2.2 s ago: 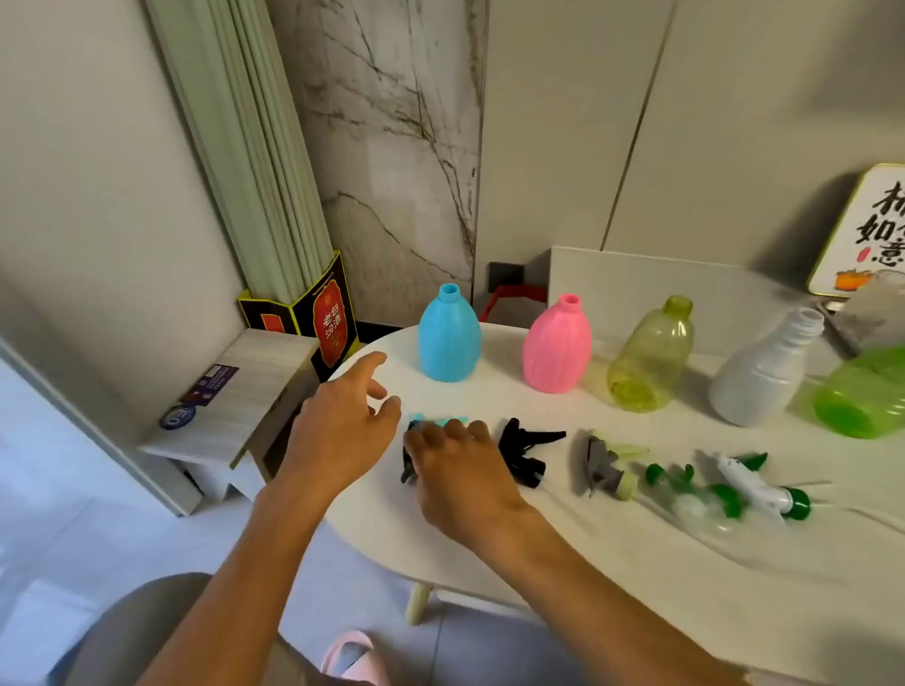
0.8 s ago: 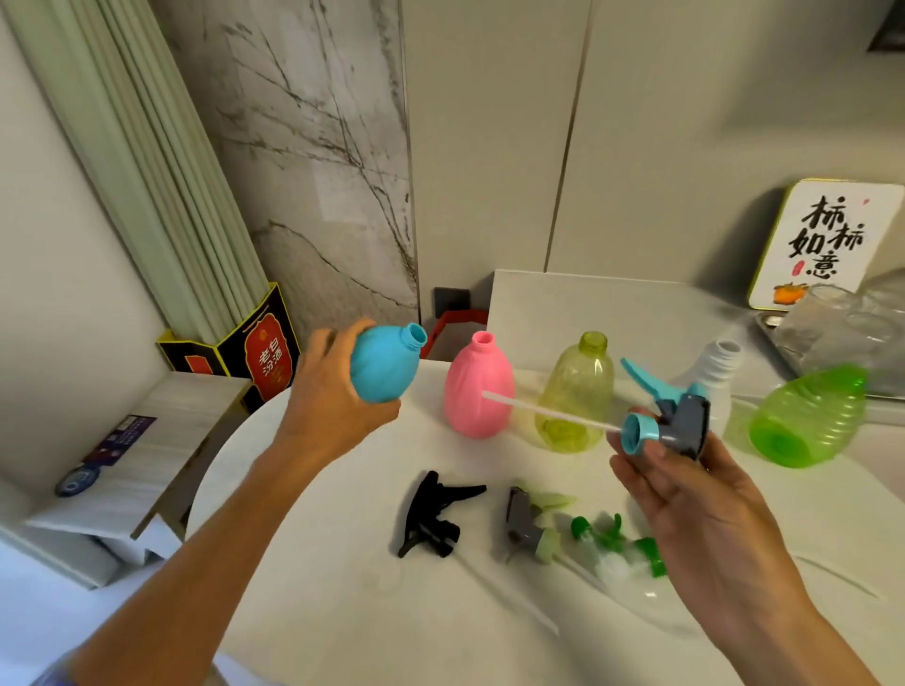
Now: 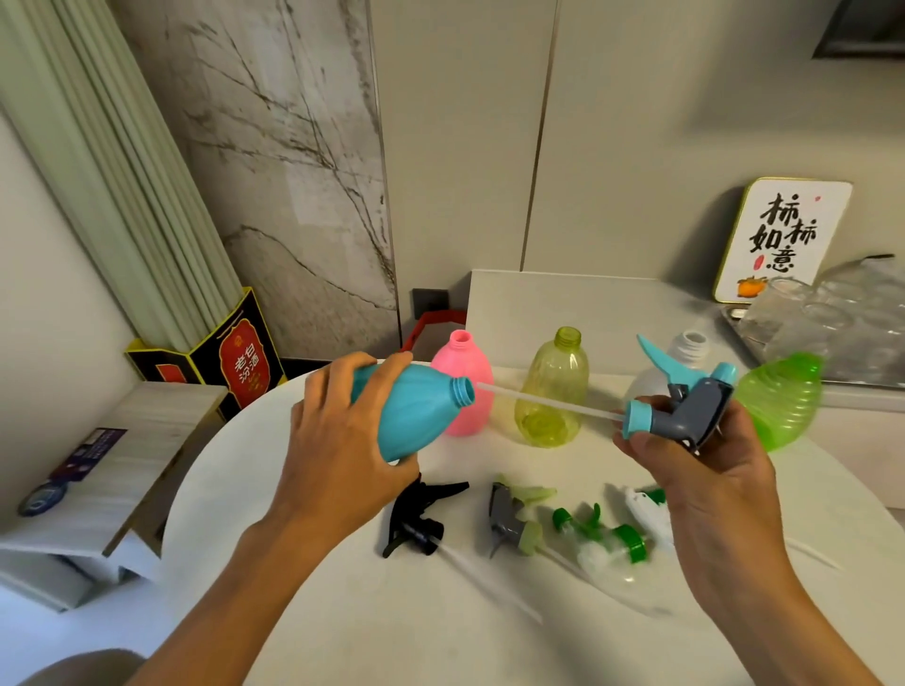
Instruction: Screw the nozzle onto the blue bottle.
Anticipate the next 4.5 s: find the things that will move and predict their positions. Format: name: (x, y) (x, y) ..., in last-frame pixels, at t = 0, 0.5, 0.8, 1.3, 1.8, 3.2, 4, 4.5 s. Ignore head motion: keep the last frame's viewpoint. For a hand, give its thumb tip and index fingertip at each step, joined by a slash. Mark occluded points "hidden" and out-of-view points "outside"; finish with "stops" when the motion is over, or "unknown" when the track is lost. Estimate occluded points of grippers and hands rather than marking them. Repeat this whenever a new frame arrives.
blue plastic bottle: (410, 407) (443, 429) (478, 453) (476, 454) (499, 472) (544, 519) stops
gray and blue spray nozzle: (693, 409) (649, 425) (615, 437) (598, 442) (618, 431) (602, 384) (615, 380) (621, 388)
left hand: (412, 461)/(400, 360) (438, 482)/(443, 381) (466, 504)/(481, 402) (468, 508)/(482, 405) (513, 532)/(504, 418) (583, 543)/(553, 452) (570, 537)/(569, 471) (572, 551)/(561, 454)
right hand: (639, 439)/(667, 383) (584, 462)/(624, 405) (553, 478)/(595, 413) (542, 480)/(613, 385) (553, 472)/(629, 363) (574, 438)/(602, 386) (575, 435)/(569, 392) (593, 431)/(571, 382)

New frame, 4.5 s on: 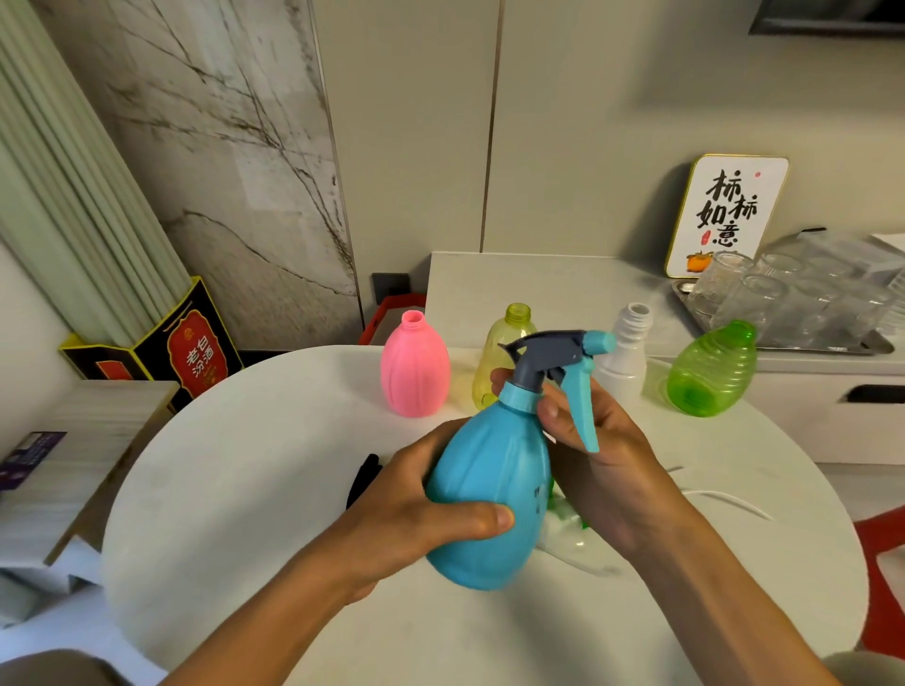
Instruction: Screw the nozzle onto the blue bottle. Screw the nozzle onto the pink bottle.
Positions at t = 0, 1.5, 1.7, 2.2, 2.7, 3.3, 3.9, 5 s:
blue plastic bottle: (489, 495) (501, 533) (494, 520) (473, 466) (303, 384) (288, 373) stops
gray and blue spray nozzle: (549, 355) (534, 353) (549, 343) (504, 343) (284, 297) (258, 289) stops
black spray nozzle: (365, 478) (365, 478) (365, 478) (365, 478) (365, 478) (365, 478) (351, 498) (515, 403)
left hand: (514, 519)/(505, 426) (495, 553)/(524, 477) (493, 530)/(521, 466) (518, 531)/(479, 392) (321, 413)/(303, 336) (293, 404)/(273, 331) (343, 533)/(386, 462) (425, 385)/(385, 319)
right hand: (534, 401)/(517, 356) (545, 404)/(504, 383) (552, 400)/(517, 384) (483, 397)/(486, 355) (454, 483)/(446, 448) (457, 493)/(448, 462) (452, 502)/(444, 484) (491, 450)/(485, 409)

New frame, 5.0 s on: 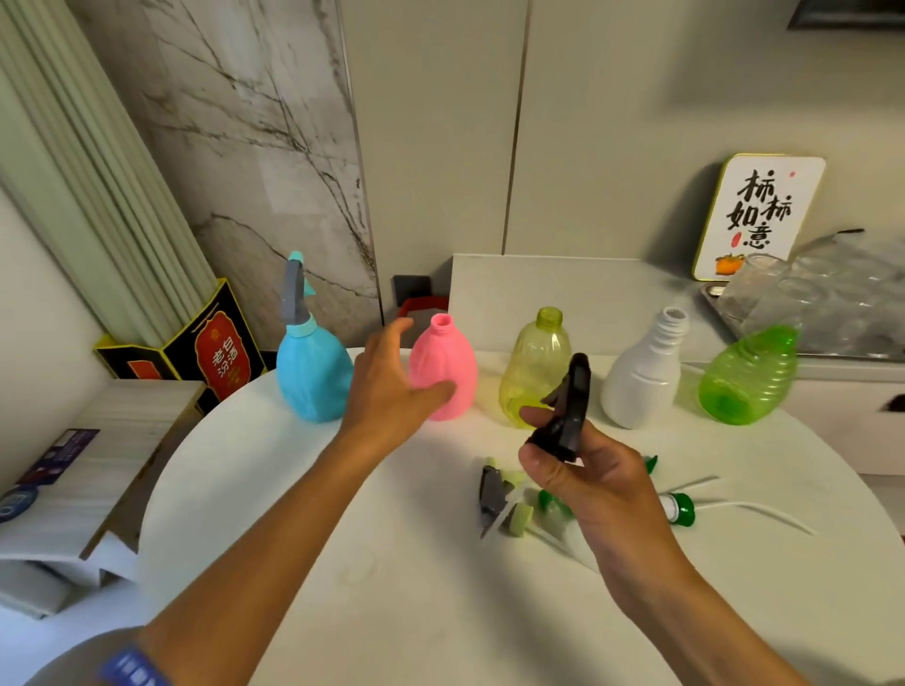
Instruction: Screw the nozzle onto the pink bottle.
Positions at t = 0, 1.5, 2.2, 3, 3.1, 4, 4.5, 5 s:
pink plastic bottle: (443, 368) (444, 444) (470, 455) (455, 448) (457, 452) (471, 464) (517, 535) (522, 567)
black spray nozzle: (568, 413) (691, 386) (577, 440) (549, 416) (552, 420) (538, 417) (576, 389) (587, 399)
left hand: (454, 390)/(413, 323) (459, 495)/(441, 391) (478, 509)/(479, 401) (463, 507)/(466, 393) (460, 510)/(466, 396) (491, 526)/(498, 410) (538, 563)/(541, 463) (537, 577)/(558, 503)
right hand: (531, 459)/(521, 416) (689, 378)/(652, 377) (536, 479)/(550, 426) (531, 499)/(554, 369) (553, 490)/(551, 379) (560, 440)/(542, 413) (572, 427)/(549, 403) (587, 441)/(540, 417)

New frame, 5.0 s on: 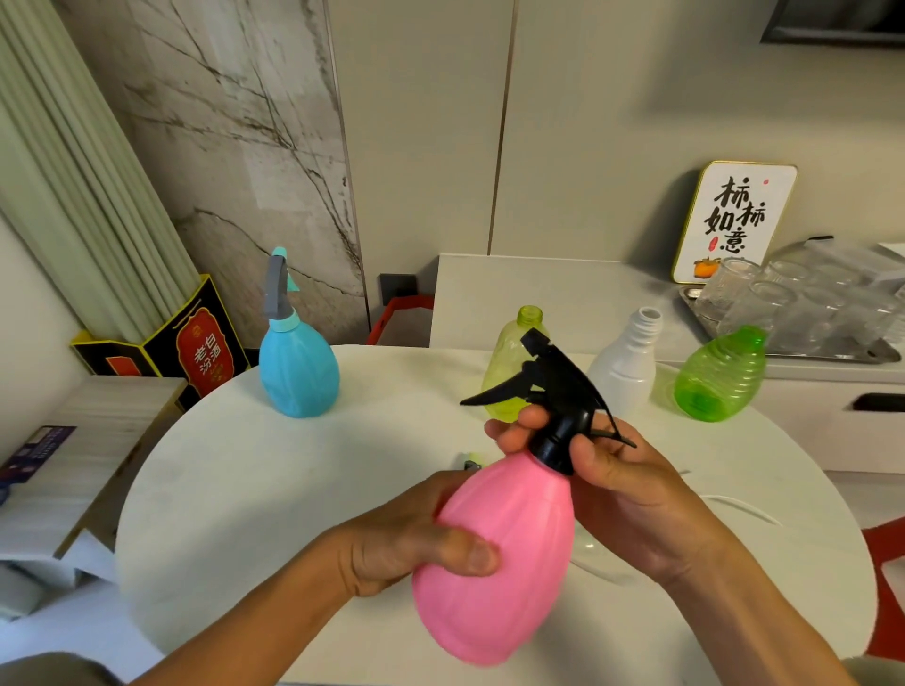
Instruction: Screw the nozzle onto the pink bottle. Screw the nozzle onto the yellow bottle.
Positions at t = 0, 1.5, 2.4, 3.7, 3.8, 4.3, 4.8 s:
pink plastic bottle: (498, 554) (516, 486) (415, 367) (407, 362) stops
black spray nozzle: (560, 392) (565, 377) (408, 293) stops
translucent yellow bottle: (515, 359) (515, 359) (515, 359) (515, 359) (515, 359) (489, 417) (451, 396)
gray and light green spray nozzle: (472, 463) (472, 463) (472, 463) (472, 463) (472, 463) (478, 481) (481, 493)
left hand: (511, 563)/(535, 494) (563, 584)/(516, 419) (436, 399)/(392, 330) (456, 404)/(444, 376) (451, 400)/(441, 373) (523, 478)/(479, 360) (490, 446)/(434, 353)
right hand: (560, 432)/(517, 410) (551, 406)/(520, 391) (523, 457)/(506, 455) (505, 393)/(572, 331) (496, 377)/(569, 317) (466, 459)/(484, 390) (491, 520)/(482, 486)

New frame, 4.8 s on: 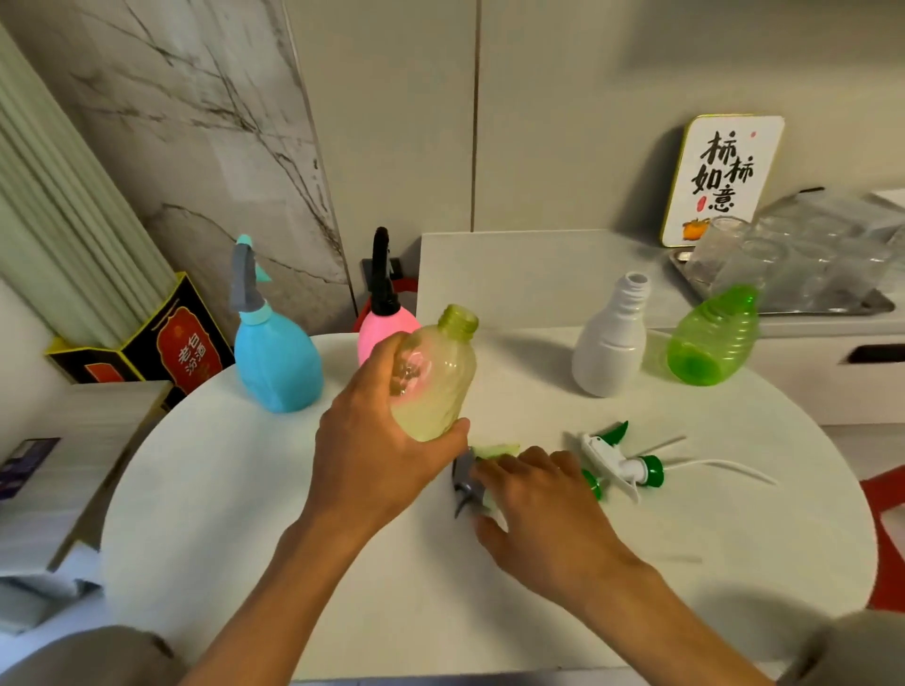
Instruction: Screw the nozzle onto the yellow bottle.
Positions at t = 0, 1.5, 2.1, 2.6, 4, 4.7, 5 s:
translucent yellow bottle: (430, 379) (410, 411) (459, 434) (451, 446) (432, 470) (426, 479) (436, 472)
gray and light green spray nozzle: (468, 477) (720, 297) (559, 356) (538, 369) (524, 434) (517, 458) (529, 471)
left hand: (475, 428)/(411, 336) (435, 447)/(384, 372) (473, 479)/(447, 384) (463, 494)/(446, 399) (440, 520)/(446, 420) (423, 531)/(441, 427) (421, 520)/(440, 420)
right hand: (483, 503)/(473, 468) (686, 322)/(699, 300) (539, 393)/(570, 312) (517, 439)/(505, 386) (507, 453)/(496, 432) (483, 478)/(475, 429) (485, 472)/(481, 409)

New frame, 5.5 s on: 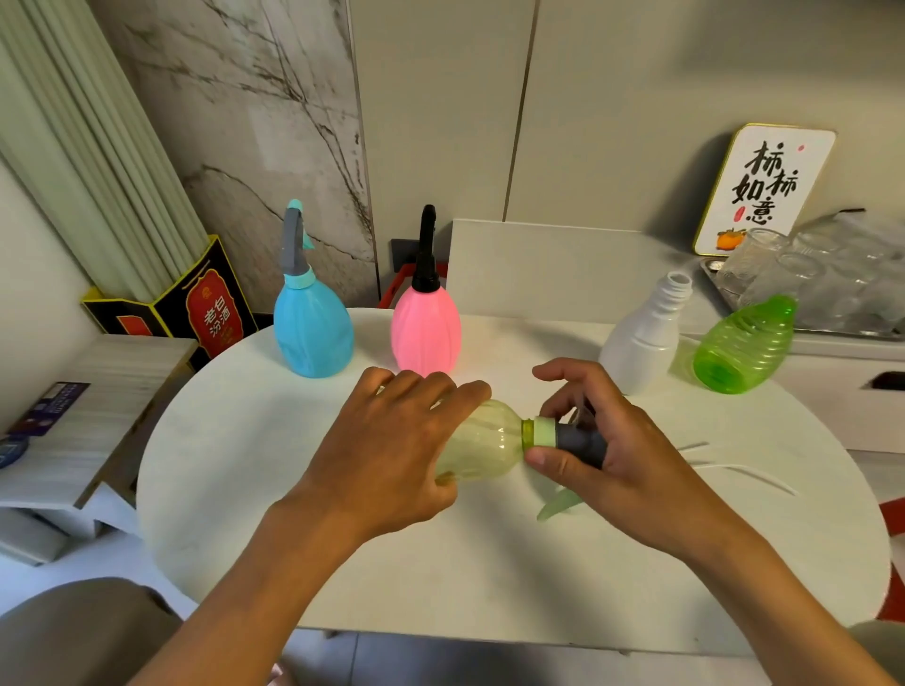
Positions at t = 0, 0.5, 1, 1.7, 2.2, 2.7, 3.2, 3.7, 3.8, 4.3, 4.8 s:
translucent yellow bottle: (477, 440) (486, 451) (491, 449) (522, 535) (542, 494) (550, 537) (555, 524) (554, 474) (552, 456) (544, 383) (529, 336)
gray and light green spray nozzle: (581, 448) (601, 489) (604, 484) (619, 347) (606, 321) (614, 329) (618, 317) (618, 304) (606, 310) (597, 265) (553, 244)
left hand: (449, 490)/(474, 391) (454, 492)/(487, 402) (467, 495)/(497, 401) (554, 567)/(595, 489) (600, 512)/(573, 435) (589, 534)/(605, 497) (599, 524)/(616, 476) (608, 520)/(583, 401) (601, 517)/(563, 388) (551, 456)/(510, 352) (517, 430)/(499, 368)
right hand: (525, 453)/(532, 380) (538, 419)/(539, 426) (539, 426)/(546, 404) (612, 401)/(548, 370) (597, 376)/(567, 355) (614, 374)/(558, 353) (640, 378)/(578, 358) (621, 350)/(578, 331) (597, 356)/(573, 325) (521, 385)/(569, 320) (510, 342)/(548, 294)

